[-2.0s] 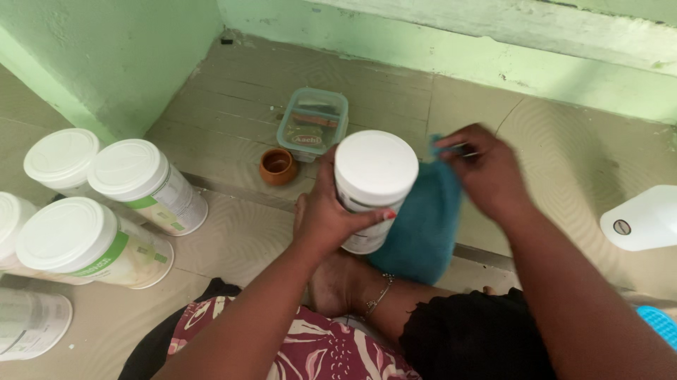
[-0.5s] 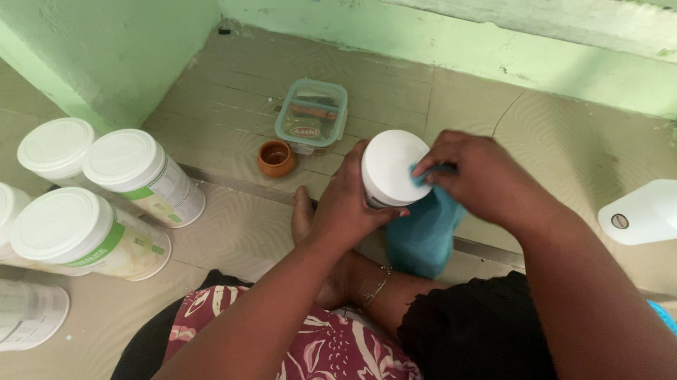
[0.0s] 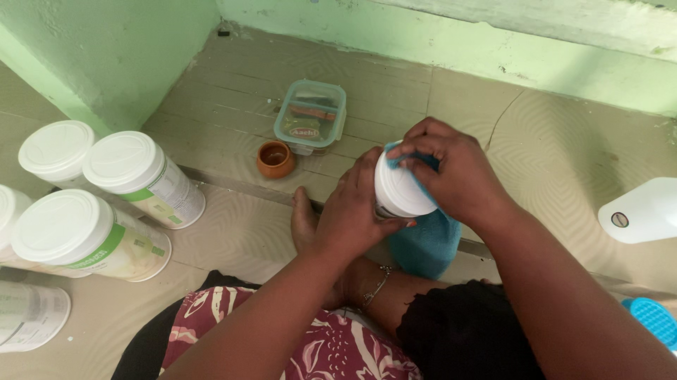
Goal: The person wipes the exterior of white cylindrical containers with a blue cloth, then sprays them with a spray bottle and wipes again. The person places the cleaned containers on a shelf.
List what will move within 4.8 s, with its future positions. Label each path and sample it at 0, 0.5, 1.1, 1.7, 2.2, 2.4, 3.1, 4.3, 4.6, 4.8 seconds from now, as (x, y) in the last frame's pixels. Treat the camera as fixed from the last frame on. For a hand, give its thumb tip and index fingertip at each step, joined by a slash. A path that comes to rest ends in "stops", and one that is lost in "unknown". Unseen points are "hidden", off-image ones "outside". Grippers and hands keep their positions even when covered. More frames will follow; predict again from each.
white ShakeMate canister with green label: (402, 188) (397, 189) (401, 178) (388, 177) (404, 185) (398, 176) (404, 182) (384, 175) (379, 174) (377, 172)
blue cloth: (427, 234) (423, 228) (431, 222) (419, 222) (424, 231) (426, 231) (426, 231) (433, 222) (433, 243) (441, 244)
left hand: (413, 224)/(378, 148) (413, 223)/(381, 144) (412, 217)/(375, 140) (406, 212)/(371, 140) (421, 222)/(383, 146) (417, 216)/(375, 140) (420, 223)/(387, 145) (402, 208)/(356, 138) (393, 209)/(350, 134) (380, 195)/(337, 124)
right hand: (405, 165)/(391, 155) (403, 172)/(386, 164) (436, 160)/(427, 152) (401, 162)/(392, 150) (408, 172)/(396, 163) (416, 193)/(403, 185) (414, 183)/(403, 174) (463, 170)/(454, 162) (412, 223)/(412, 178) (410, 222)/(415, 147)

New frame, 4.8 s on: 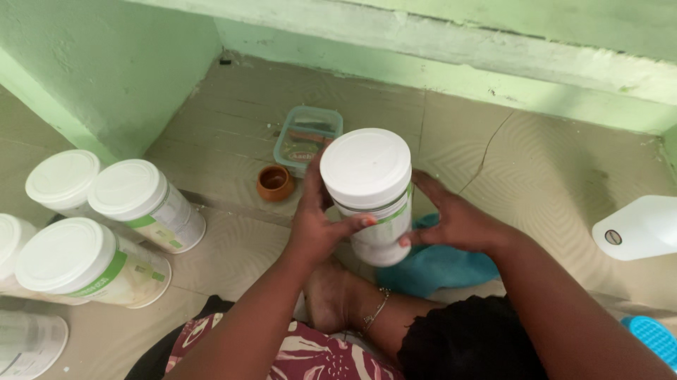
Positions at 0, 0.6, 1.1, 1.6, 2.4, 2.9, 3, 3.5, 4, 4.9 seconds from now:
white ShakeMate canister with green label: (371, 196) (398, 160) outside outside outside outside outside outside outside outside
left hand: (374, 222)/(332, 152) (245, 77)/(290, 29) outside outside outside outside outside outside outside outside
right hand: (405, 244)/(407, 170) (469, 249)/(442, 95) (579, 56)/outside outside outside outside outside outside outside outside

